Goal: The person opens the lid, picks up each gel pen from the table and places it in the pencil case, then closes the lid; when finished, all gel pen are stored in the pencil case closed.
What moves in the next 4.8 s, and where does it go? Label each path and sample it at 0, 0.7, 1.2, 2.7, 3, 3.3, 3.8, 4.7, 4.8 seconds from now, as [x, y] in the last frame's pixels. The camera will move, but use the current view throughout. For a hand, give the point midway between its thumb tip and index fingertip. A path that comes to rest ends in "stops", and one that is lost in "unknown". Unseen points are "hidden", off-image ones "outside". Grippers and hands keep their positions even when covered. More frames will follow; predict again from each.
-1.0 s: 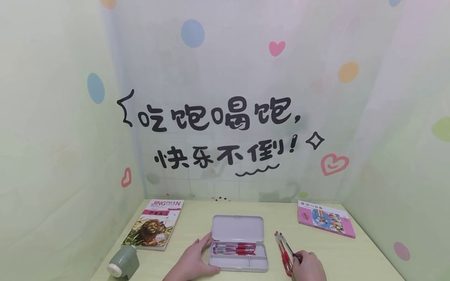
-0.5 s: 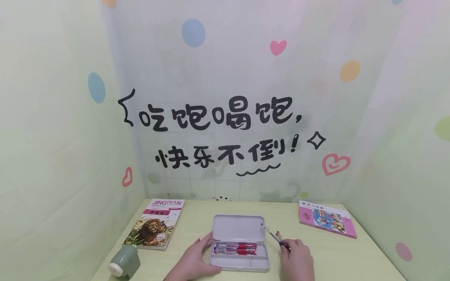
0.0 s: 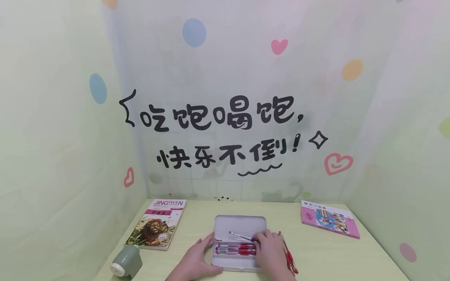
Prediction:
blue gel pen: [243, 237] [234, 242] [238, 244] stops
red gel pen: [289, 253] [289, 253] [289, 253] [288, 250] [288, 249] [289, 248] [287, 241] [239, 242] [236, 242]
right hand: [256, 244] [244, 245] [246, 243] [292, 256] [294, 259] [294, 260] [293, 251] [249, 247] [247, 248]

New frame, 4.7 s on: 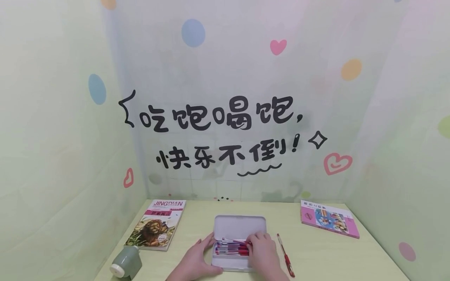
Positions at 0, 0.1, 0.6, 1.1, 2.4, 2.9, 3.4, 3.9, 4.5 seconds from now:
red gel pen: [285, 254] [285, 254] [285, 254] [285, 254] [284, 253] [283, 251] [280, 244] [250, 240] [235, 244]
right hand: [249, 247] [246, 248] [241, 250] [253, 242] [287, 259] [288, 261] [285, 254] [260, 248] [240, 252]

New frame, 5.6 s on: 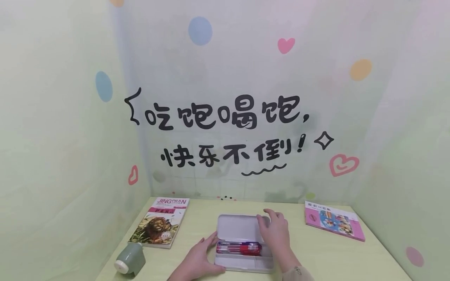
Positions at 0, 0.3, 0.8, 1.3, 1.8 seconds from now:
right hand: [262, 215] [263, 213] [261, 218] [261, 242] unknown

